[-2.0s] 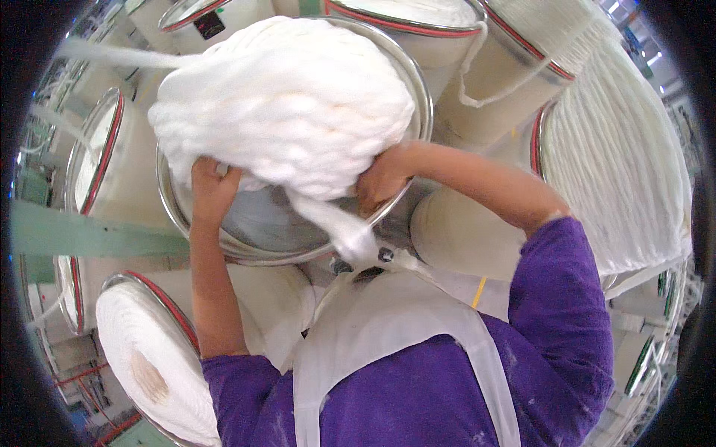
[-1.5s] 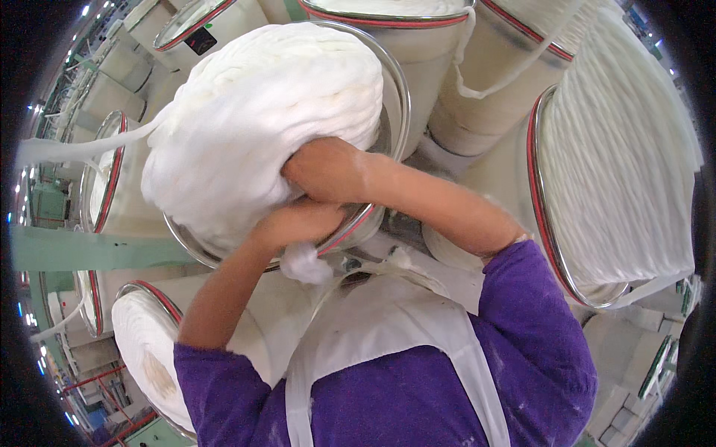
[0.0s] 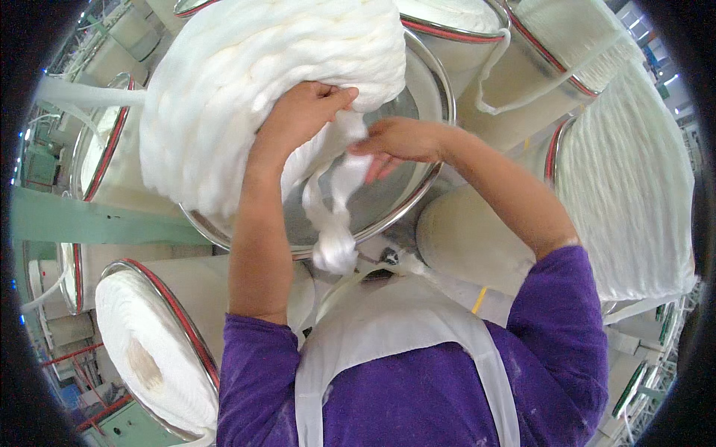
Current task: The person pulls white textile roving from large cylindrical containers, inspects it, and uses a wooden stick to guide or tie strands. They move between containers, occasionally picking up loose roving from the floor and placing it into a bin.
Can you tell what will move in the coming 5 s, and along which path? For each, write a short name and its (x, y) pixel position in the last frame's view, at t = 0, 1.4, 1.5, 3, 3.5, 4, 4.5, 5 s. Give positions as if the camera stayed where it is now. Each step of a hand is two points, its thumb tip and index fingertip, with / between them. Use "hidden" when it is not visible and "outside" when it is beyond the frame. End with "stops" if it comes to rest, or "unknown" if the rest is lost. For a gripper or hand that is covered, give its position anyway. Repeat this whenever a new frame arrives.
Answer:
coil of white roving with ropey layers: (268, 95) (296, 92) stops
long white roving strand: (638, 308) (638, 308) (646, 302) (591, 194) (590, 217) (565, 207) (575, 210) (570, 257)
left hand: (354, 95)/(337, 111) (429, 250)/(435, 240) (435, 264)/(441, 255) (476, 307)/(484, 307) (467, 292)/(472, 291) (456, 285)/(461, 285) (463, 291)/(466, 292) (455, 324)/(446, 325)
right hand: (349, 149)/(356, 165) (633, 312)/(640, 309) (632, 308)/(635, 301) (437, 315)/(435, 309) (436, 321)/(433, 315) (440, 321)/(437, 316) (480, 332)/(472, 326) (461, 342)/(466, 325)

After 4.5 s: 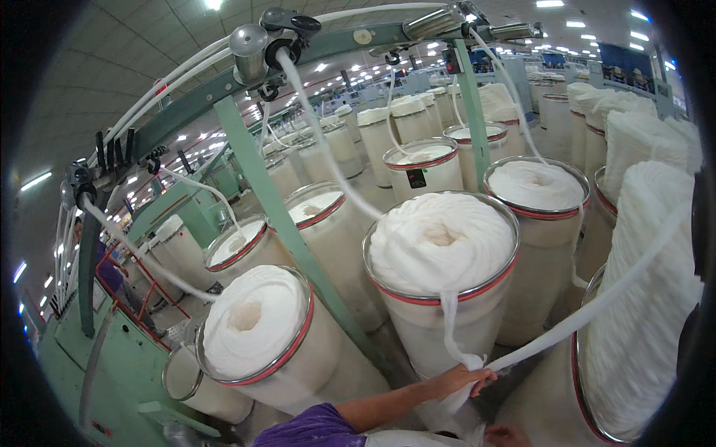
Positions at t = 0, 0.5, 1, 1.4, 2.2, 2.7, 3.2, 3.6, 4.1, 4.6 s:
long white roving strand: (587, 313) (581, 352) (581, 391) (584, 370) (609, 345) (607, 351) (611, 341) (615, 338) (609, 331) (598, 351)
left hand: (488, 371)/(493, 381) (475, 404)/(469, 413) (438, 388)/(440, 401) (475, 380)/(487, 380) (487, 397)/(498, 399) (481, 384)/(494, 378) (472, 365)/(490, 369) (473, 365)/(485, 348) (473, 363)/(487, 347) (460, 364)/(473, 345)
right hand: (494, 431)/(490, 428) (471, 416)/(482, 407) (474, 426)/(478, 427) (482, 404)/(491, 399) (489, 393)/(500, 389) (483, 400)/(500, 394) (476, 418)/(482, 415) (482, 413)/(496, 401) (419, 432)/(426, 427) outside

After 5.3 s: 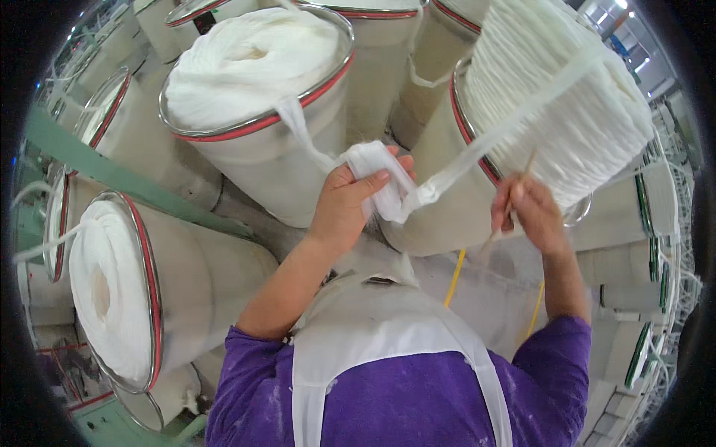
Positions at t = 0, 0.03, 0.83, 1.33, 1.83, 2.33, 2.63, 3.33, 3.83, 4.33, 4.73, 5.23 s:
long white roving strand: (509, 121) (512, 122) (524, 113) (527, 128) (506, 133) (506, 131) (464, 165) (470, 126) stops
thin wooden stick: (511, 199) (508, 200) (416, 146) (391, 152) (376, 105) (368, 103) (493, 92) (433, 289) (291, 359) (245, 361) hidden hidden
left hand: (383, 174)/(391, 151) (388, 176)/(396, 154) (423, 213)/(420, 206) (406, 205)/(416, 196) (392, 186)/(409, 183) (384, 171)/(400, 185) (360, 210)/(367, 217) (274, 287)/(267, 281) (296, 350)/(291, 344) (257, 365)/(252, 356) (248, 365)/(245, 359) (272, 382)/(271, 383)
right hand: (502, 204)/(488, 222) (506, 183)/(488, 204) (408, 135)/(395, 116) (372, 153)/(376, 140) (360, 131)/(351, 125) (354, 114)/(353, 115) (463, 115)/(457, 114) (430, 288)/(429, 287) (307, 339)/(302, 339) (263, 359)/(269, 350) (251, 354)/(260, 343) (346, 329)/(355, 324)

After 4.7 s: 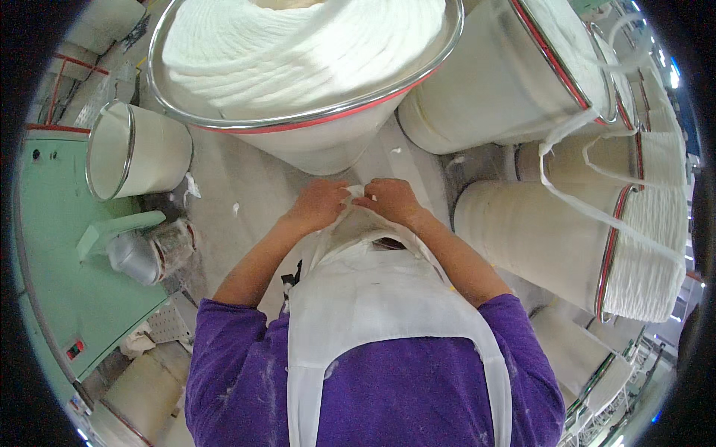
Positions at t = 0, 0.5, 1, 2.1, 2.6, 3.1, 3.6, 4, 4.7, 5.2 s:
thin wooden stick: hidden hidden hidden hidden (374, 160) (374, 160) (374, 160) (381, 169) (505, 180) hidden
left hand: (341, 209)/(343, 201) (326, 243)/(319, 242) (347, 250)/(341, 248) (346, 191)/(342, 185) (339, 180)/(330, 180) (368, 213)/(366, 216) (350, 186)/(343, 187) (360, 198)/(355, 201) (381, 233)/(378, 232) (373, 237)/(373, 221)
right hand: (360, 202)/(374, 199) (418, 250)/(423, 252) (400, 289)/(411, 294) (407, 241)/(409, 238) (414, 225)/(415, 223) (405, 239)/(406, 236) (412, 250)/(412, 247) (412, 247)/(412, 242) (401, 208)/(393, 219) (393, 241)/(389, 236)

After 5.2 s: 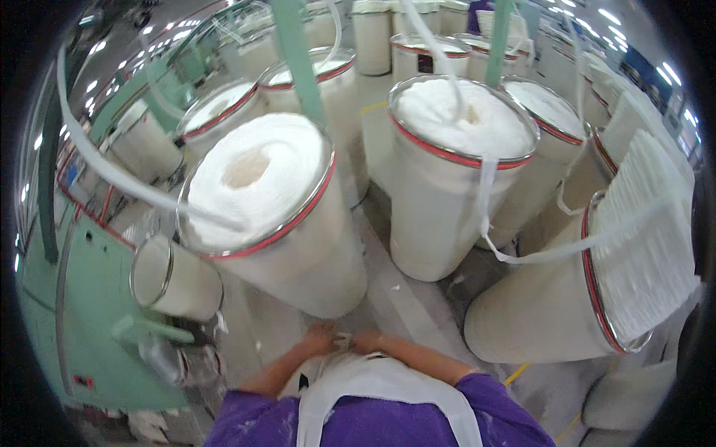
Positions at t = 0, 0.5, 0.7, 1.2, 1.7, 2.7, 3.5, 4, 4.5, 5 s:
smooth coil of white roving: (255, 179) (255, 179) (255, 179) (253, 182) (254, 199) (241, 212) (258, 229) (241, 217) (244, 194) (238, 174)
large cream can with red-striped metal rim: (296, 240) (291, 243) (295, 243) (282, 252) (264, 280) (260, 285) (237, 297) (258, 292) (266, 272) (254, 258)
left hand: (341, 351)/(342, 338) (226, 262)/(225, 256) (193, 241)/(192, 239) (251, 263)/(265, 261) (198, 236)/(202, 225) (264, 270)/(262, 249) (207, 251)/(208, 233) (225, 299)/(231, 302) (268, 267)/(264, 259) (257, 218)/(250, 219)
right hand: (353, 350)/(354, 348) (365, 298)/(362, 289) (323, 267)/(321, 257) (286, 241)/(292, 225) (249, 286)/(269, 287) (234, 271)/(231, 260) (249, 305)/(268, 302) (265, 274)/(266, 272) (239, 253)/(237, 247) (303, 239)/(312, 232)

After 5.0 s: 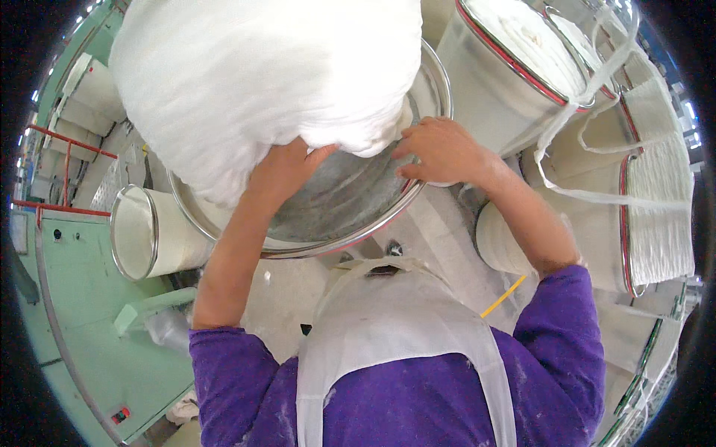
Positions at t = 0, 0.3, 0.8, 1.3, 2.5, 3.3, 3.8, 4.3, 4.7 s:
smooth coil of white roving: (268, 78) (266, 77) (286, 72) (278, 120) (270, 120) (274, 121) (274, 123) (281, 133) (304, 74)
large cream can with red-striped metal rim: (319, 201) (312, 195) (307, 212) (281, 253) (309, 229) stops
left hand: (336, 145)/(305, 145) (331, 126)/(304, 124) (283, 158)/(270, 142) (239, 273)/(241, 259) (296, 180)/(300, 163) (301, 183)/(309, 170) (310, 201)/(319, 190) (297, 208)/(298, 205) (291, 115)/(287, 114)
right hand: (406, 171)/(410, 159) (398, 167)/(402, 151) (384, 244)/(403, 216) (327, 245)/(323, 236) (365, 219)/(356, 207) (408, 184)/(416, 173) (341, 206)/(348, 204) (333, 208)/(336, 202) (286, 255)/(284, 249)

